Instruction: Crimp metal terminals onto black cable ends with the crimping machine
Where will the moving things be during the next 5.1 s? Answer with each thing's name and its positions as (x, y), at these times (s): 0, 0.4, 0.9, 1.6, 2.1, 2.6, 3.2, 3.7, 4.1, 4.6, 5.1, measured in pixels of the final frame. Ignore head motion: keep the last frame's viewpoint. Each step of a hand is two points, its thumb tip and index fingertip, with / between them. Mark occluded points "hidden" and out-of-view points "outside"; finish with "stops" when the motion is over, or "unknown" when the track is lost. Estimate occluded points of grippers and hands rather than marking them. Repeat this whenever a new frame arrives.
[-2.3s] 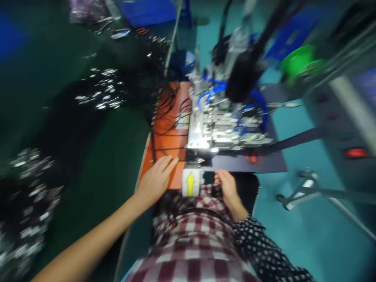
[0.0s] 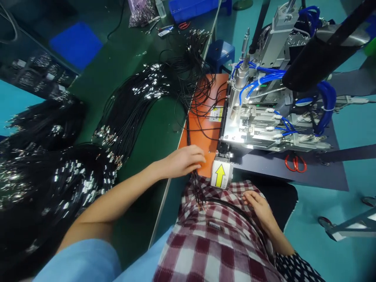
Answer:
black cable with stripped end: (194, 171) (198, 167) (208, 164) (193, 156) stops
left hand: (200, 162)/(205, 161) (196, 163)/(197, 166) (206, 165)/(208, 163) (229, 164)/(233, 171) (233, 168)/(232, 164) (230, 159)/(224, 166) (230, 163)/(226, 165) (231, 165)/(225, 167) stops
right hand: (244, 192)/(244, 196) (250, 192)/(249, 196) (233, 177)/(233, 176) (238, 162)/(235, 163) (229, 168)/(229, 170) (227, 167)/(228, 171) (227, 167)/(228, 170) (232, 167)/(232, 170) stops

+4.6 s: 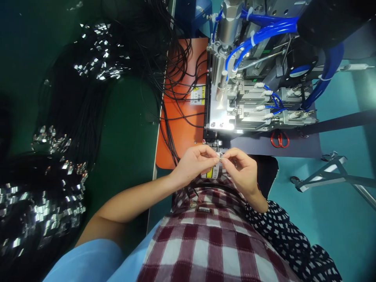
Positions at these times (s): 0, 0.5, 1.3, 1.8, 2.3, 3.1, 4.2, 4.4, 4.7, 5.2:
black cable with stripped end: (175, 156) (175, 155) (175, 156) (175, 157) (175, 156) (171, 153) (169, 145) stops
left hand: (223, 158)/(216, 160) (223, 157)/(218, 160) (224, 160)/(216, 162) (224, 161)/(216, 161) (222, 157)/(216, 160) (217, 158)/(215, 157) (206, 146)/(213, 143) stops
right hand: (222, 158)/(223, 161) (223, 159)/(222, 163) (222, 161)/(223, 160) (221, 159)/(222, 161) (221, 159)/(221, 160) (227, 152)/(227, 157) (222, 141)/(225, 146) stops

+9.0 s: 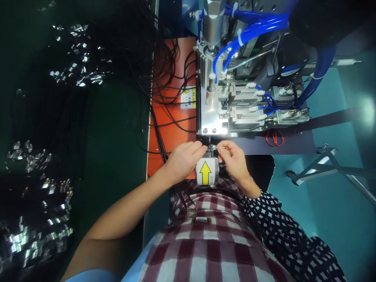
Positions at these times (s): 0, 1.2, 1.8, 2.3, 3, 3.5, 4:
left hand: (202, 151)/(205, 150) (202, 153)/(203, 152) (205, 156)/(211, 150) (207, 155)/(212, 148) (205, 156)/(212, 148) (203, 156)/(211, 148) (184, 166)/(184, 150)

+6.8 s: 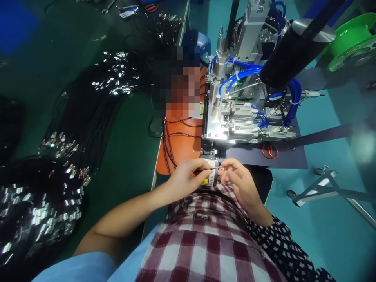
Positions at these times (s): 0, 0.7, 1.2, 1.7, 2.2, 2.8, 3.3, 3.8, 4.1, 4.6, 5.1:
black cable with stripped end: (175, 164) (175, 164) (175, 165) (174, 165) (174, 166) (175, 166) (176, 165) (176, 165) (175, 165) (171, 152) (171, 151)
left hand: (212, 171)/(210, 177) (215, 171)/(207, 174) (218, 162)/(211, 167) (218, 165)/(216, 165) (216, 164)/(211, 167) (217, 164)/(211, 167) (217, 163)/(211, 166) (216, 162)/(210, 166) (214, 162)/(213, 164) (201, 153)/(208, 153) (200, 153)/(210, 151)
right hand: (225, 169)/(222, 166) (215, 170)/(215, 172) (212, 172)/(216, 175) (213, 168)/(215, 172) (217, 168)/(216, 168) (216, 166)/(216, 168) (216, 165)/(216, 168) (215, 163)/(214, 164) (218, 160)/(218, 164) (219, 150)/(219, 154) (218, 150)/(218, 154)

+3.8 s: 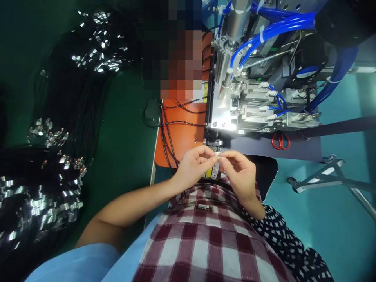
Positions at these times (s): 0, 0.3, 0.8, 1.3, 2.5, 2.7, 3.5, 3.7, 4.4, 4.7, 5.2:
black cable with stripped end: (175, 159) (174, 159) (170, 143) stops
left hand: (222, 157)/(215, 160) (219, 156)/(217, 158) (204, 144)/(212, 144) (203, 144)/(215, 142) stops
right hand: (220, 157)/(219, 157) (224, 153)/(223, 158) (225, 141)/(225, 145) stops

